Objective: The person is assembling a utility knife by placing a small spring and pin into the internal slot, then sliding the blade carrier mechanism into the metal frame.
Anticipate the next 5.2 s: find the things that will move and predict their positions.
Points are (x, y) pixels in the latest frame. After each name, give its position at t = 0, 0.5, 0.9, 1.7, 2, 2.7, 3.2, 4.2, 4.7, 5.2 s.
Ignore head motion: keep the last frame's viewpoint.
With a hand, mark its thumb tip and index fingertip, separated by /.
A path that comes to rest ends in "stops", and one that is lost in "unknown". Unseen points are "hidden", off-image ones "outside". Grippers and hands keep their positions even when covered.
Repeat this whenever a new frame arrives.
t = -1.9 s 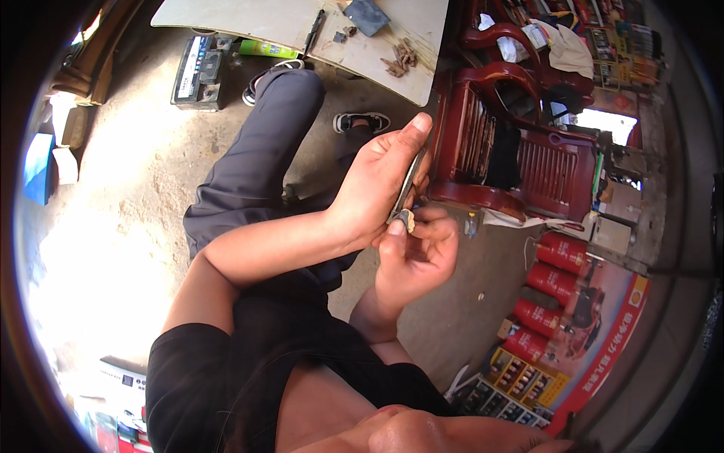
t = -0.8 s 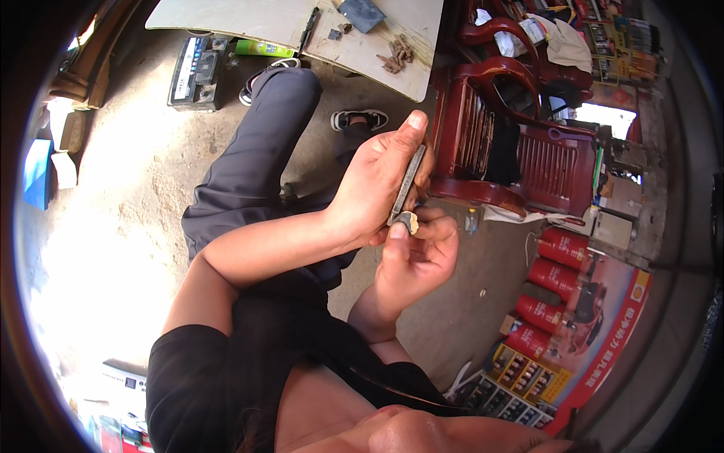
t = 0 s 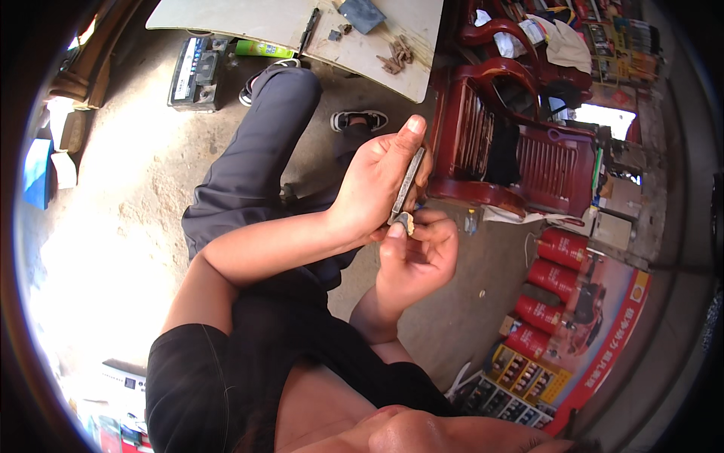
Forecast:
right hand: (392, 225)/(413, 232) (392, 228)/(416, 231) (398, 223)/(415, 226) (394, 226)/(414, 233) (393, 226)/(414, 232) (392, 223)/(414, 234) (397, 231)/(414, 233) (405, 223)/(421, 218) stops

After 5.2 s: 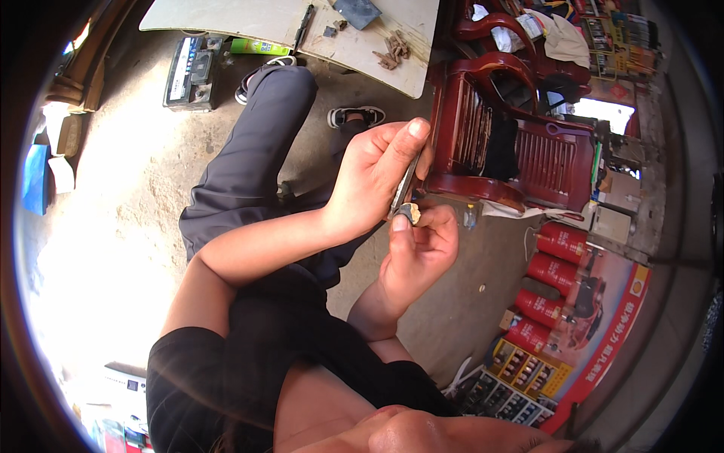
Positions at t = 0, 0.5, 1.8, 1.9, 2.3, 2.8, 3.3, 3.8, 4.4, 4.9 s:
slim grey metal bar tool: (405, 183) (404, 187) (404, 182) (404, 182) (397, 182) (409, 209) (405, 217) (400, 225) (398, 210) (395, 195)
small flat grey and brass piece: (408, 213) (408, 221) (408, 224) (412, 224) (403, 223) (438, 216) (440, 234) (437, 229) (449, 219) (410, 223)
left hand: (418, 119)/(418, 172) (416, 120)/(416, 173) (424, 120)/(412, 172) (424, 119)/(412, 172) (418, 119)/(409, 172) (419, 224)/(422, 207) (417, 232)/(420, 222) (420, 238)/(419, 216) (425, 209)/(426, 199) (413, 133)/(428, 161)
right hand: (395, 218)/(415, 219) (393, 222)/(415, 232) (419, 227)/(419, 220) (423, 229)/(421, 224) (433, 222)/(413, 211) (447, 222)/(452, 215) (445, 252)/(442, 221) (437, 238)/(446, 225) (463, 225)/(444, 208) (414, 224)/(407, 218)

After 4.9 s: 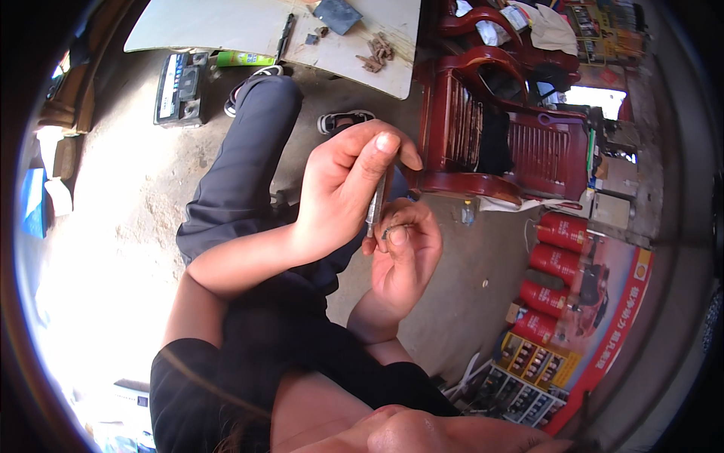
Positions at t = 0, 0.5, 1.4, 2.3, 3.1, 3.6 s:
small flat grey and brass piece: (396, 228) (388, 232) (386, 231) (383, 234) stops
right hand: (399, 229)/(393, 222) (381, 233)/(392, 226) (377, 232)/(389, 230) (373, 237)/(388, 239) stops

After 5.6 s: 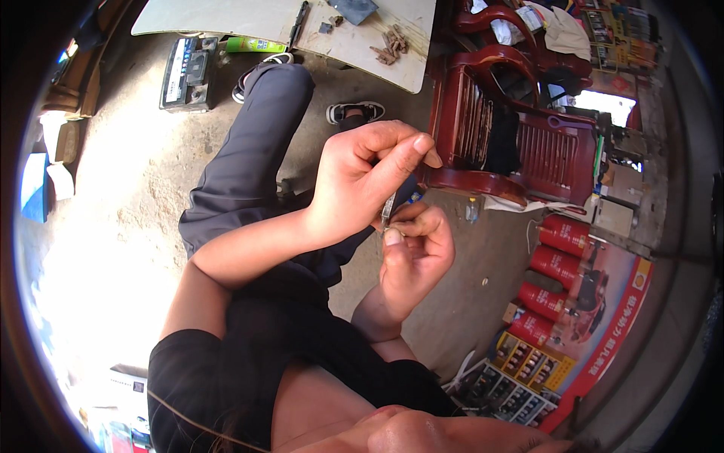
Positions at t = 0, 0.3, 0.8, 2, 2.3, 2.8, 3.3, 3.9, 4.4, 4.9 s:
left hand: (423, 143)/(429, 159) (425, 143)/(429, 159) (423, 143)/(427, 160) (423, 139)/(429, 162) (422, 139)/(428, 163) (417, 137)/(423, 162) (402, 123)/(437, 151) (412, 130)/(431, 151) (417, 138)/(432, 159) (414, 136)/(428, 162)

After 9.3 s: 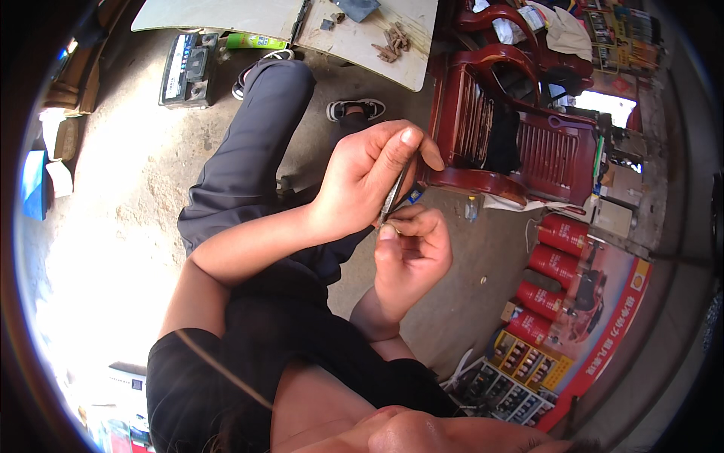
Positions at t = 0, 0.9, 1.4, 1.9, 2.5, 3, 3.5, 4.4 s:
slim grey metal bar tool: (395, 189) (395, 192) (389, 180) (389, 185) (384, 210) (387, 219) (386, 215) (387, 206)
small flat grey and brass piece: (389, 225) (389, 225) (401, 229) (403, 225) (432, 221) (431, 227) (432, 223) (427, 212)
left hand: (411, 126)/(431, 165) (413, 131)/(428, 169) (405, 115)/(430, 147) (408, 124)/(431, 145) (403, 227)/(412, 211) (402, 230)/(413, 217) (399, 228)/(405, 215) (398, 219)/(405, 204)
right hand: (380, 229)/(396, 230) (379, 229)/(397, 231) (415, 230)/(403, 218) (413, 228)/(407, 219) (428, 227)/(436, 211) (427, 233)/(433, 220) (428, 229)/(431, 212) (446, 220)/(436, 204)

